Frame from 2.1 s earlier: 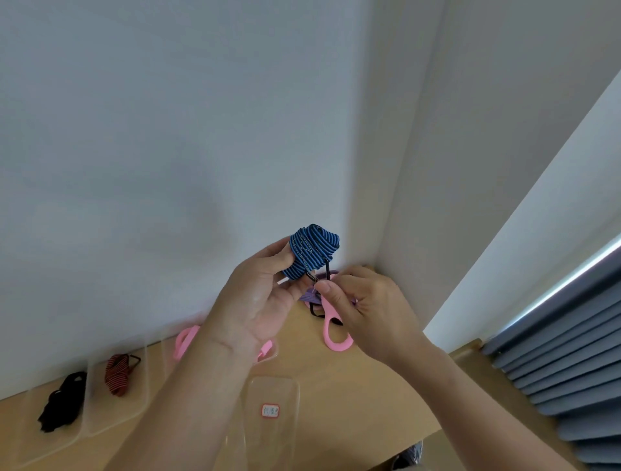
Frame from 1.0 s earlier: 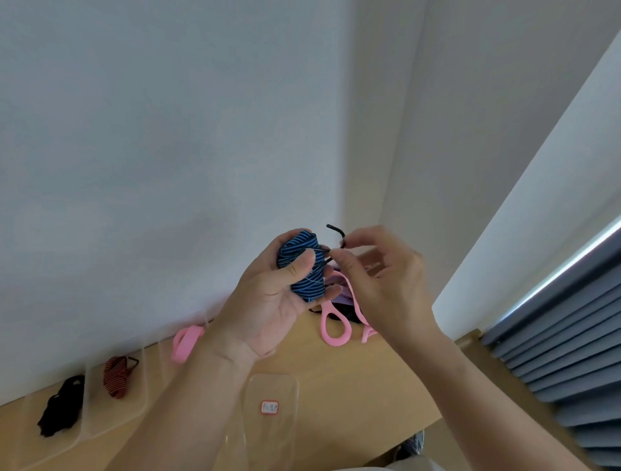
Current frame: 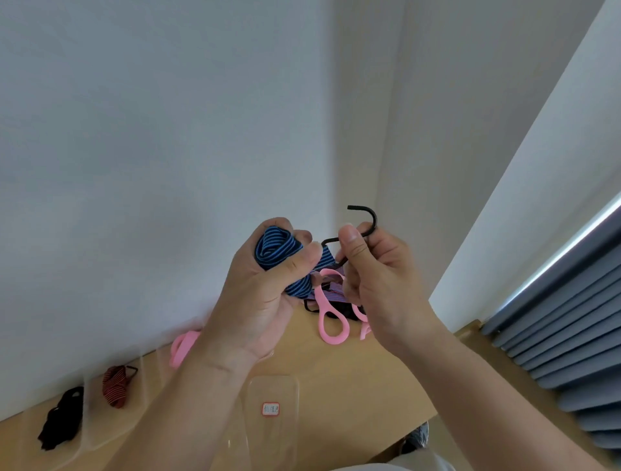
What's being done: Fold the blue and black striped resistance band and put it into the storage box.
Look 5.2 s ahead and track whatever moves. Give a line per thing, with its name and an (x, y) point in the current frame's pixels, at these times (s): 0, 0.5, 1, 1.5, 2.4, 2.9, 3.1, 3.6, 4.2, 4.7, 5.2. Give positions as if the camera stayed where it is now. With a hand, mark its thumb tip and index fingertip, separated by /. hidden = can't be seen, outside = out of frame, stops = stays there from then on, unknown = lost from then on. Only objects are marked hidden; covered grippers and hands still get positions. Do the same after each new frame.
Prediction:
blue and black striped band with hooks: (291, 258) (318, 278) (337, 262) (354, 269) (372, 254) (361, 244) (349, 230) (341, 242) (327, 244) (335, 243) (337, 247)
left hand: (320, 252)/(295, 240) (341, 272)/(327, 256) (347, 236)/(330, 231) (374, 287)/(365, 271) (384, 242)/(386, 265) (378, 265)/(361, 223) (372, 246)/(351, 202) (343, 274)/(335, 221) (338, 260)/(324, 211) (353, 260)/(337, 215) (348, 253)/(344, 230)
right hand: (346, 224)/(346, 259) (346, 214)/(346, 251) (393, 215)/(375, 243) (399, 211)/(378, 233) (446, 217)/(410, 229) (405, 208)/(376, 209) (391, 204)/(370, 226) (373, 207)/(355, 242) (358, 208)/(337, 254) (360, 202)/(351, 212) (337, 212)/(322, 236)

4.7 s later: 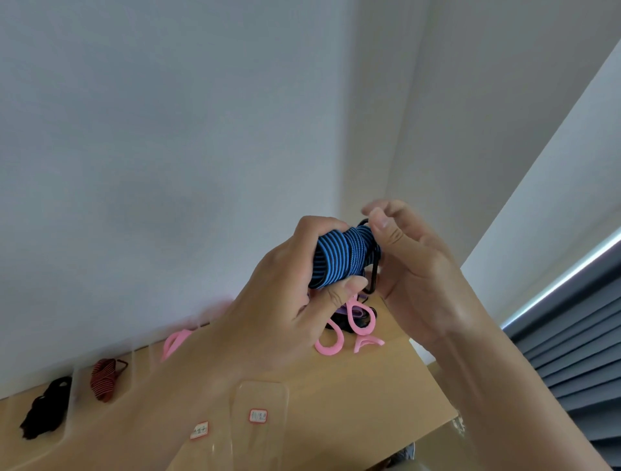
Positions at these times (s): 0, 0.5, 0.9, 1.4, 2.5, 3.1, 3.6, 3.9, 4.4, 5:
blue and black striped band with hooks: (343, 254) (342, 259) (340, 259) (346, 260) (290, 283) (231, 338) (127, 371) (103, 374) (114, 379) (118, 369)
left hand: (360, 273)/(347, 228) (354, 266)/(352, 243) (374, 268)/(352, 240) (375, 269)/(360, 247) (296, 296)/(282, 276) (237, 373)/(218, 361) (81, 390)/(83, 381) (75, 389)/(56, 394) (102, 395)/(110, 386) (108, 383)/(99, 372)
right hand: (371, 217)/(360, 226) (346, 224)/(329, 247) (346, 220)/(345, 255) (356, 218)/(350, 253) (319, 263)/(304, 267) (214, 362)/(208, 342) (90, 409)/(111, 352) (85, 393)/(88, 363) (95, 403)/(87, 400) (102, 391)/(88, 401)

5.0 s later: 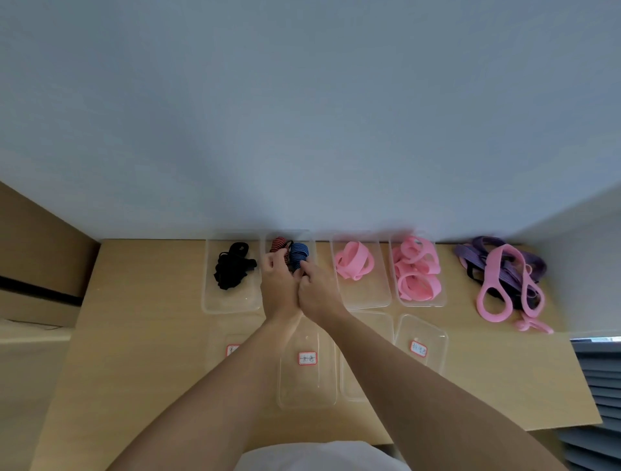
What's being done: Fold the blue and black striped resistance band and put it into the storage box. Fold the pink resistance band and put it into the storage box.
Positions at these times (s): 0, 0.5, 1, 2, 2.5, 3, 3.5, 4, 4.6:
pink resistance band with loop handles: (508, 281) (508, 281) (508, 281) (508, 281) (508, 281) (512, 283) (517, 283) (571, 301) outside
left hand: (299, 268)/(286, 253) (297, 261)/(281, 244) (290, 264)/(286, 248) (519, 339)/(506, 302) (542, 334)/(528, 310) (491, 293)/(498, 295) (510, 297)/(515, 299) (592, 302)/(604, 301) outside
right hand: (308, 277)/(299, 282) (306, 275)/(294, 282) (309, 273)/(308, 274) (560, 346)/(553, 332) (570, 342)/(559, 329) (527, 310)/(544, 314) (540, 297)/(531, 287) (605, 304)/(588, 297) outside

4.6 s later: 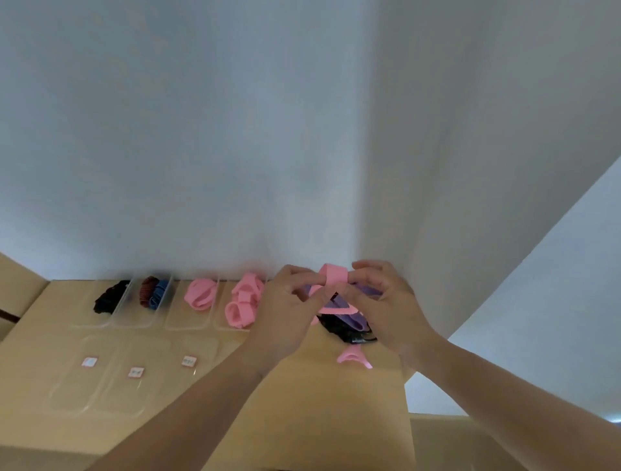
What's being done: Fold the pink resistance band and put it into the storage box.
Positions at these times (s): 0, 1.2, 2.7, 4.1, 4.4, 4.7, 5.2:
pink resistance band with loop handles: (334, 288) (294, 276) (290, 259) (285, 277) (285, 281) (277, 270) (272, 264)
left hand: (332, 286)/(336, 279) (273, 244)/(278, 231) (275, 286)/(287, 271) (256, 238)/(278, 249) (271, 264)/(287, 257) (267, 260)/(273, 247) (267, 272)/(270, 256)
right hand: (337, 286)/(337, 282) (287, 251)/(279, 244) (275, 222)/(265, 205) (292, 282)/(273, 281) (286, 285)/(275, 289) (290, 316)/(261, 296) (245, 279)/(235, 275)

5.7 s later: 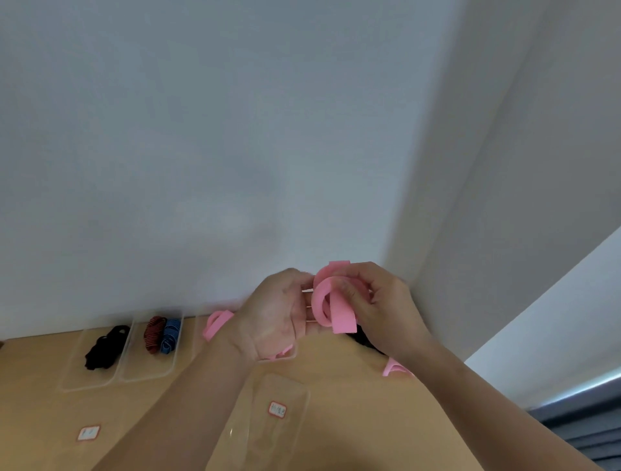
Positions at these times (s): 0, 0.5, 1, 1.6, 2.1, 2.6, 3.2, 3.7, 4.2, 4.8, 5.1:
pink resistance band with loop handles: (338, 294) (343, 286) (352, 285) (360, 309) (351, 316) (360, 295) (391, 300) (396, 339) (378, 338) (292, 321) (270, 311)
left hand: (322, 283)/(348, 283) (334, 273)/(343, 269) (345, 267)/(356, 268) (365, 313)/(364, 295) (353, 324)/(354, 299) (354, 284)/(358, 299) (395, 306)/(404, 291) (401, 350)/(403, 327) (383, 348)/(371, 328) (296, 329)/(290, 314) (271, 316)/(274, 303)
right hand: (340, 279)/(327, 276) (351, 266)/(345, 257) (367, 263)/(356, 264) (377, 288)/(372, 272) (362, 281)/(360, 296) (372, 270)/(370, 275) (408, 276)/(403, 282) (414, 303)/(404, 313) (390, 315)/(387, 312) (311, 301)/(301, 306) (291, 298)/(276, 300)

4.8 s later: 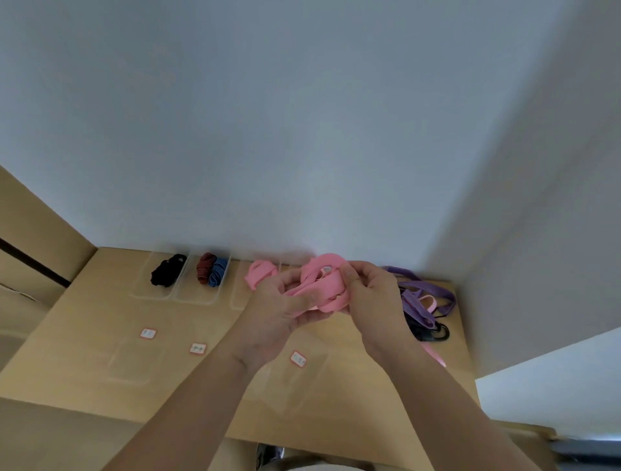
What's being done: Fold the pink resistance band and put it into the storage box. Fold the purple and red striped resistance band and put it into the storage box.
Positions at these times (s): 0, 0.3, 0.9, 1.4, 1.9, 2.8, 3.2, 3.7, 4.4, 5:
pink resistance band with loop handles: (323, 283) (301, 267) (292, 270) (250, 297) (249, 277) (257, 287) (259, 289) (254, 285) (264, 295) (264, 295)
left hand: (325, 290)/(322, 276) (303, 272)/(309, 261) (291, 273)/(291, 268) (253, 303)/(253, 290) (248, 290)/(256, 279) (258, 296)/(265, 286) (259, 297)/(266, 285) (256, 308)/(266, 274) (280, 269)/(285, 254) (364, 299)/(366, 275)
right hand: (346, 267)/(335, 270) (326, 260)/(312, 259) (319, 272)/(305, 261) (273, 297)/(264, 288) (255, 270)/(249, 267) (267, 288)/(267, 285) (270, 291)/(269, 284) (278, 288)/(272, 278) (290, 273)/(294, 262) (414, 299)/(414, 291)

